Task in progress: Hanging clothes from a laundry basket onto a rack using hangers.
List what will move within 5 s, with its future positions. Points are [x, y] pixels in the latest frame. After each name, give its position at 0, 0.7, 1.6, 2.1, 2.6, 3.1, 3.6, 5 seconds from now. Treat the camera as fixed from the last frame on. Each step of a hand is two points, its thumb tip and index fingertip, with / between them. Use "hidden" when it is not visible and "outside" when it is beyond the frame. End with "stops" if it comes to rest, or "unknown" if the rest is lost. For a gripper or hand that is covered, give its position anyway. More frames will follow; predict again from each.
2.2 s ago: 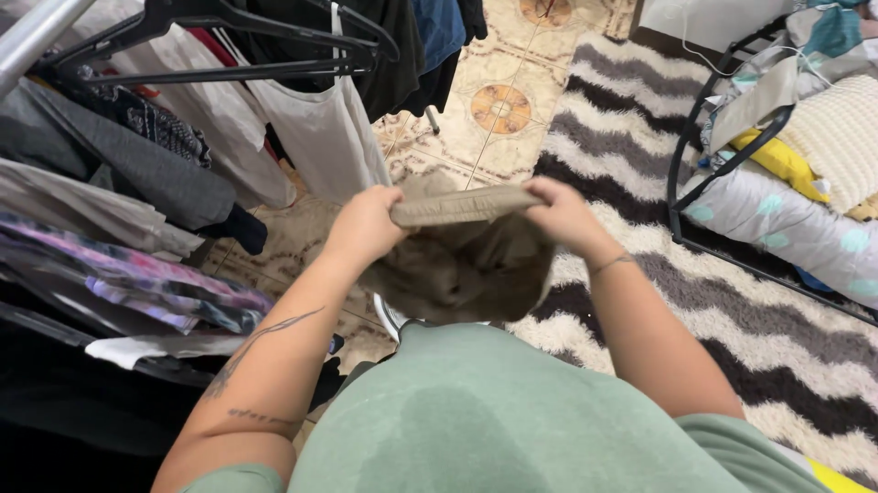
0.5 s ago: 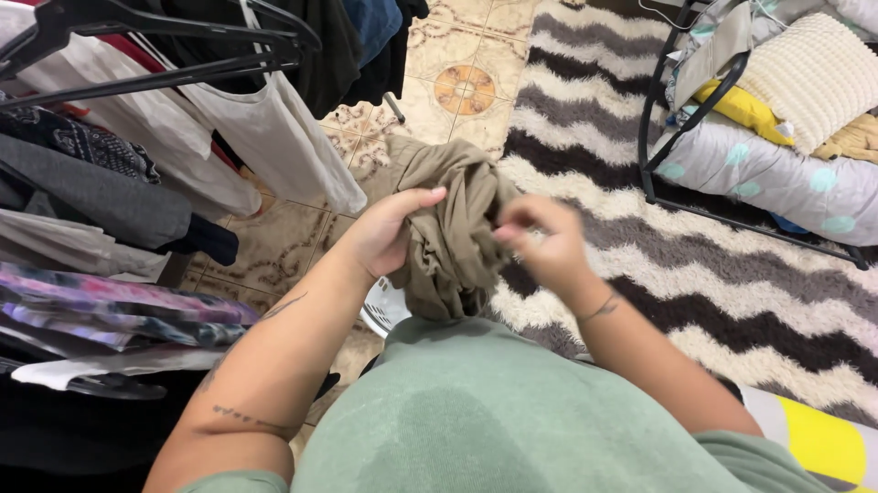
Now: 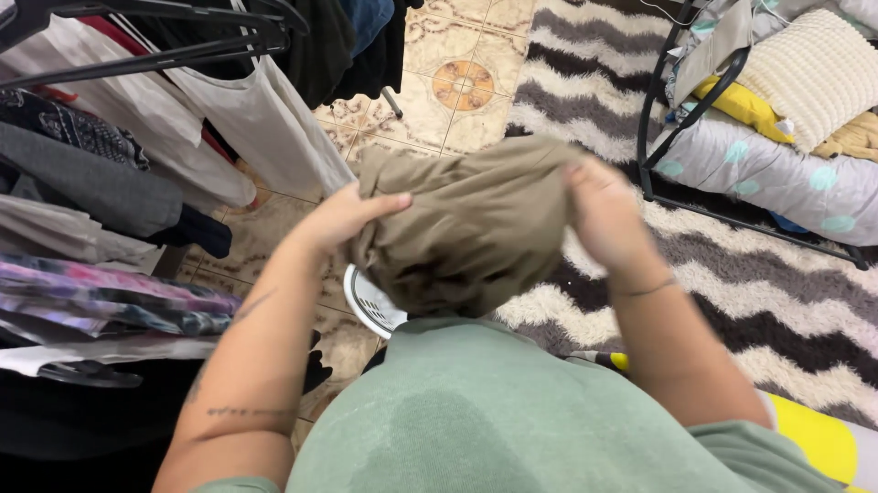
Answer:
khaki garment: [464, 222] [509, 222] [495, 230] [468, 220] [441, 244] [378, 236] [443, 240] [423, 275]
left hand: [405, 208]/[413, 198] [458, 282]/[466, 270] [389, 199]/[383, 184] [409, 141]/[392, 130] [502, 138]/[495, 112] [252, 124]/[219, 122] [334, 199]/[290, 154] [414, 242]/[410, 231]
right hand: [570, 170]/[544, 163] [589, 118]/[579, 92] [614, 167]/[609, 164] [597, 156]/[603, 169] [464, 240]/[446, 238] [502, 243]/[497, 224] [460, 203]/[454, 166] [434, 300]/[444, 261]

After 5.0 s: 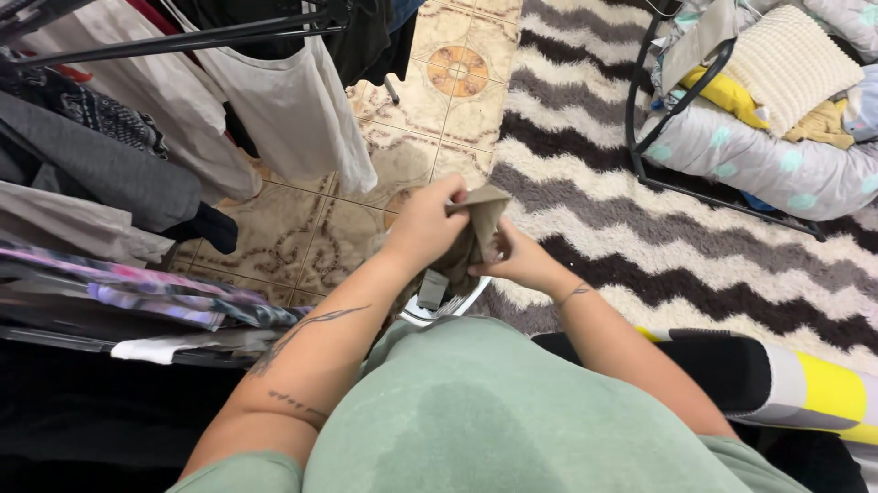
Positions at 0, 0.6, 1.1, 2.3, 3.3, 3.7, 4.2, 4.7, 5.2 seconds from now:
khaki garment: [464, 246] [529, 183] [651, 148] [519, 229] [429, 249] [350, 271] [331, 253] [334, 252] [346, 231]
thick black plastic hanger: [151, 21] [151, 21] [151, 21] [151, 21] [151, 21] [151, 21] [133, 39] [302, 29] [472, 111]
left hand: [463, 211]/[459, 200] [433, 214]/[426, 189] [476, 263]/[480, 213] [375, 202]/[388, 173] [347, 232]/[350, 209] [339, 221]/[326, 201] [307, 233]/[300, 219] [307, 224]/[282, 202] [346, 184]/[325, 140]
right hand: [472, 272]/[476, 236] [637, 116]/[668, 113] outside/[865, 9] [670, 215]/[638, 203] [501, 212]/[476, 181] [290, 91]/[271, 75] [209, 27]/[193, 7] [393, 43]/[390, 26] [550, 102]/[551, 88]

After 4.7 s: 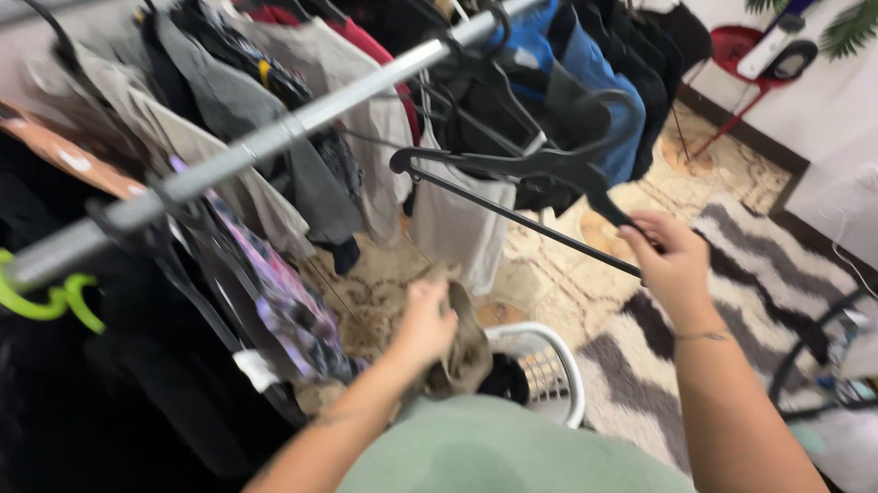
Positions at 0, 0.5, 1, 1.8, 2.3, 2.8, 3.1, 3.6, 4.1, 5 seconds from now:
khaki garment: [460, 349] [471, 333] [558, 359] [554, 374] [542, 373] [551, 323] [499, 279] [521, 283] [526, 291] [359, 245]
thick black plastic hanger: [549, 178] [652, 309] [714, 309] [566, 351] [593, 336] [593, 271] [570, 234] [619, 215] [551, 258] [311, 150]
left hand: [452, 313]/[444, 283] [531, 328]/[535, 284] [679, 391]/[726, 364] [531, 396]/[542, 388] [575, 384]/[587, 354] [465, 398]/[483, 384] [392, 306]/[370, 281] [337, 288]/[327, 275] [453, 275]/[433, 262] [391, 338]/[363, 311]
right hand: [623, 230]/[629, 217] [754, 363]/[762, 351] [844, 399]/outside [861, 464]/[818, 428] [713, 430]/[709, 396] [642, 348]/[635, 326] [608, 300]/[601, 285] [657, 275]/[661, 256] [595, 307]/[589, 287] [369, 259]/[352, 220]

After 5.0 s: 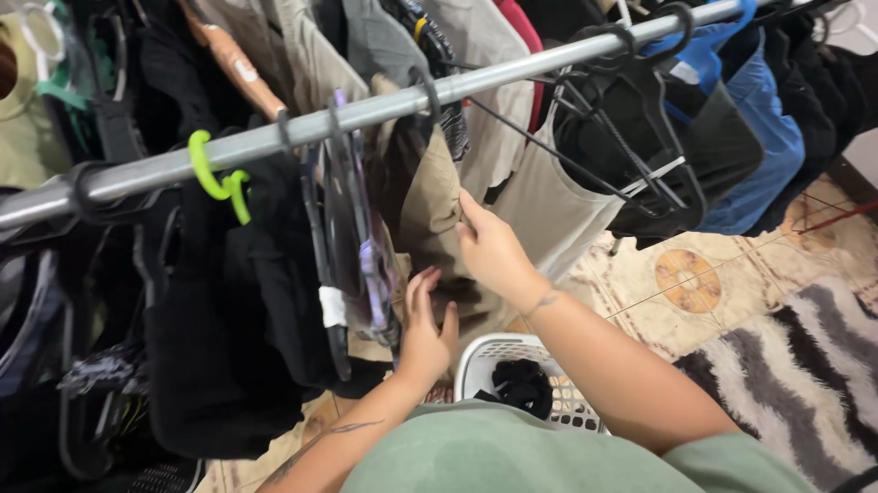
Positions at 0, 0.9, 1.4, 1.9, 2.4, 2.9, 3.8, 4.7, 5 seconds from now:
khaki garment: [432, 219] [477, 266] stops
small black garment: [521, 388] [521, 388] [521, 388] [521, 378] [505, 385] [490, 381] [550, 413] outside [650, 476]
left hand: [451, 307]/[435, 273] [523, 463]/[531, 448] [469, 412]/[462, 385] [454, 392]/[445, 364] [451, 392]/[440, 368] [447, 390]/[434, 366] [511, 439]/[521, 393] [570, 470]/[579, 435] [508, 426]/[505, 407]
right hand: [460, 226]/[455, 186] [602, 424]/[596, 407] [551, 460]/[551, 450] [524, 384]/[554, 378] [500, 380]/[501, 380] [501, 384]/[509, 379] [564, 480]/[556, 450] [746, 476]/[753, 453] [809, 469]/[824, 458]

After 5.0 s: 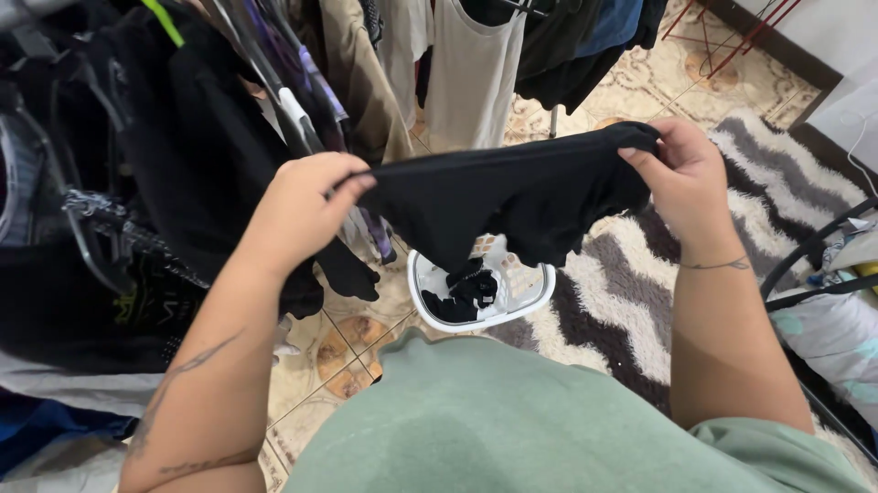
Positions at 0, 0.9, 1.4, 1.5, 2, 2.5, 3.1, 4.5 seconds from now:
small black garment: [508, 199] [446, 300] [424, 222] [434, 206] [437, 160] [413, 166] [387, 167] [418, 173]
thin black hanger with loop: hidden outside outside outside outside outside [538, 44] [468, 20]
left hand: [372, 181]/[369, 171] [364, 266]/[371, 256] [430, 187]/[420, 174] [440, 161]/[433, 154] [409, 157]/[398, 152] [369, 67]/[348, 61] [353, 99]/[359, 95] [408, 68]/[389, 60]
right hand: [625, 152]/[632, 137] [524, 221]/[522, 215] [472, 145]/[465, 124] [468, 102]/[463, 79] outside [528, 42]/[523, 22] [614, 56]/[612, 46] [513, 105]/[524, 106]

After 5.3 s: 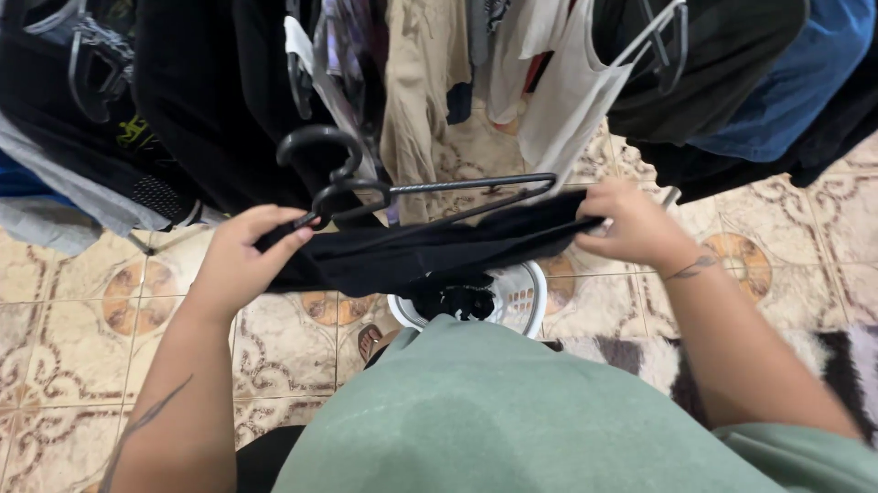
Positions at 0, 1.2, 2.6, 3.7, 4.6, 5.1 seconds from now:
small black garment: [432, 253] [559, 300] outside hidden hidden hidden
thin black hanger with loop: [357, 199] [586, 199] hidden hidden hidden hidden
left hand: [309, 236]/[311, 219] [489, 229]/[496, 171] [347, 217]/[315, 179] outside outside outside
right hand: [582, 239]/[585, 222] [647, 284]/[661, 275] [367, 167]/[357, 108] outside outside outside

